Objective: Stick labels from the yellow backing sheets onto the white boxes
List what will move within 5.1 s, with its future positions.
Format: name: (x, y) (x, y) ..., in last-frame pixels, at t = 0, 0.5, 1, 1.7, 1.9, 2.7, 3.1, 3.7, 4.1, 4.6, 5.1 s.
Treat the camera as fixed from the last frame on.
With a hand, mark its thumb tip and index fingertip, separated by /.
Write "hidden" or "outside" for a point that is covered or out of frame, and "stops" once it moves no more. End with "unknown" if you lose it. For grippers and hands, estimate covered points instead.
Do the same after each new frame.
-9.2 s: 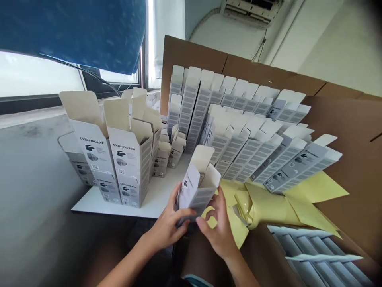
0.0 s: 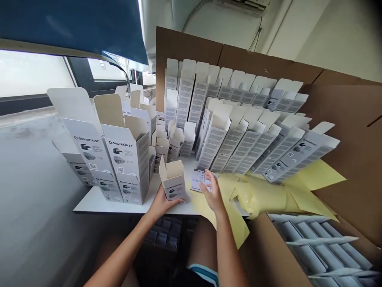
white SilverCrest box: (174, 184) (179, 185) (178, 184) (179, 187) (178, 186) (181, 188) (180, 188) (176, 184) (180, 181) (177, 182) (174, 179)
folded white instruction leaflet: (201, 181) (200, 178) (196, 176) (180, 170) (182, 167) (176, 171) (163, 173) hidden hidden hidden hidden
yellow backing sheet: (230, 217) (230, 217) (230, 217) (230, 217) (230, 217) (230, 217) (230, 217) (230, 217) (230, 217) (218, 207) (225, 212)
right hand: (193, 187)/(200, 170) (196, 182)/(211, 173) unknown

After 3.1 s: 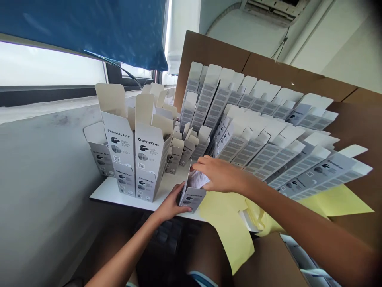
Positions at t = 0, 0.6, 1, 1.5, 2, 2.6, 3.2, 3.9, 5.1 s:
white SilverCrest box: (193, 193) (190, 188) (193, 185) (190, 185) (187, 182) (188, 182) (191, 183) stops
yellow backing sheet: (230, 231) (230, 231) (230, 231) (233, 219) (244, 227) (266, 251) (284, 249) (253, 262) (239, 257)
left hand: (192, 210)/(189, 183) (191, 206)/(187, 185) (191, 201)/(184, 178) (190, 202)/(182, 178) (190, 201)/(182, 179) (191, 202)/(172, 176) (202, 234)/(197, 212) (214, 241)/(215, 237) (202, 241)/(198, 225)
right hand: (205, 184)/(195, 175) (225, 172)/(223, 164) (219, 231)/(229, 206) (221, 232)/(220, 210) (232, 223)/(226, 215) (273, 233)/(261, 228) (286, 249)/(273, 240) (239, 253)/(228, 245) (226, 264)/(221, 250)

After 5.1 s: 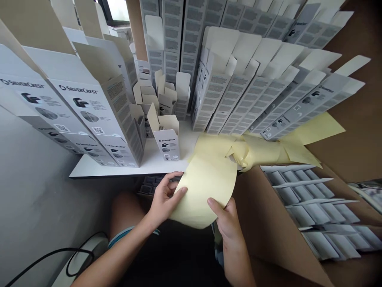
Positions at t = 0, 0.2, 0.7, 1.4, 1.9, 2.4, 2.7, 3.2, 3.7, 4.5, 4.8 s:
white SilverCrest box: (167, 139) (167, 139) (167, 139) (167, 139) (167, 139) (167, 139) (167, 139) (167, 139) (189, 147) (178, 153) (177, 149)
yellow backing sheet: (204, 190) (211, 192) (226, 202) (229, 173) (210, 171) (211, 153) stops
small label sticker: hidden hidden (206, 201) (191, 188) (188, 192) (184, 186) (188, 182) (203, 173) (202, 175) (213, 175) (200, 177)
left hand: (185, 186)/(182, 175) (186, 187)/(187, 185) (205, 204)/(208, 201) (190, 187)/(192, 193) (189, 191)/(189, 198) (183, 183)/(185, 190) (184, 177)/(186, 181) (183, 153)/(152, 136) (182, 159)/(183, 137) (185, 190)/(181, 158) (186, 188)/(181, 154)
right hand: (208, 197)/(205, 189) (211, 200)/(210, 207) (210, 205)/(205, 211) (227, 188)/(228, 190) (224, 160)/(230, 153) (214, 166)/(218, 158) (191, 182)/(191, 187) (204, 173)/(204, 179) (202, 176)/(201, 180) (215, 176)/(210, 179) (206, 176)/(199, 180)

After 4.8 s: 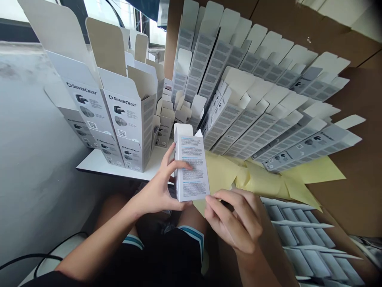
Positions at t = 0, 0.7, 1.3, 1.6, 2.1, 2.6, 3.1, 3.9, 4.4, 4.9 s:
white SilverCrest box: (198, 112) (198, 112) (198, 112) (198, 112) (198, 112) (198, 112) (198, 112) (198, 112) (192, 107) (197, 94)
white SilverCrest box: (191, 167) (190, 166) (190, 168) (189, 172) (201, 177) (192, 144) (197, 130) (198, 127) (199, 134) (200, 134)
small label sticker: (207, 197) (199, 197) (199, 200) (197, 202) hidden hidden hidden hidden hidden hidden
left hand: (189, 205)/(192, 171) (190, 203)/(190, 169) (188, 206)/(191, 173) (188, 209)/(190, 176) (185, 206)/(198, 191) (187, 163)/(183, 139) (194, 142)/(189, 129) (195, 147)/(191, 133) stops
right hand: (212, 197)/(206, 199) (202, 199)/(195, 201) (204, 209)/(196, 203) (194, 201)/(189, 203) (201, 196)/(203, 169) (192, 166)/(197, 150) (199, 173)/(199, 160) (197, 126)/(193, 120) (190, 97)/(194, 93) (202, 78)/(207, 74)

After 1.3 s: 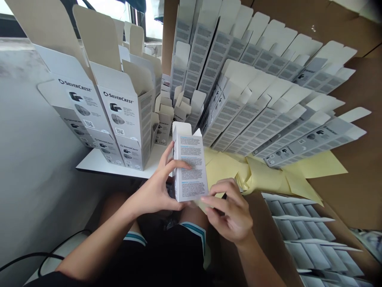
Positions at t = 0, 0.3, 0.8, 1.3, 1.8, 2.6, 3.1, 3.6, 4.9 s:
white SilverCrest box: (196, 109) (196, 109) (196, 109) (196, 109) (196, 109) (196, 109) (189, 101) (194, 87) (233, 81)
white SilverCrest box: (190, 166) (189, 170) (201, 175) (192, 141) (196, 126) (198, 124) (199, 131) (200, 131) (195, 133)
left hand: (189, 203)/(191, 170) (189, 207)/(190, 174) (186, 203)/(199, 188) (188, 160)/(182, 136) (194, 139)/(189, 125) (195, 144)/(191, 129) (193, 144)/(192, 130) (193, 144)/(191, 130) (195, 137)/(192, 131)
right hand: (205, 206)/(197, 201) (196, 199)/(190, 201) (202, 193)/(204, 166) (192, 163)/(198, 146) (199, 169)/(200, 157) (197, 122)/(193, 116) (189, 92)/(193, 88) (201, 72)/(206, 67) outside

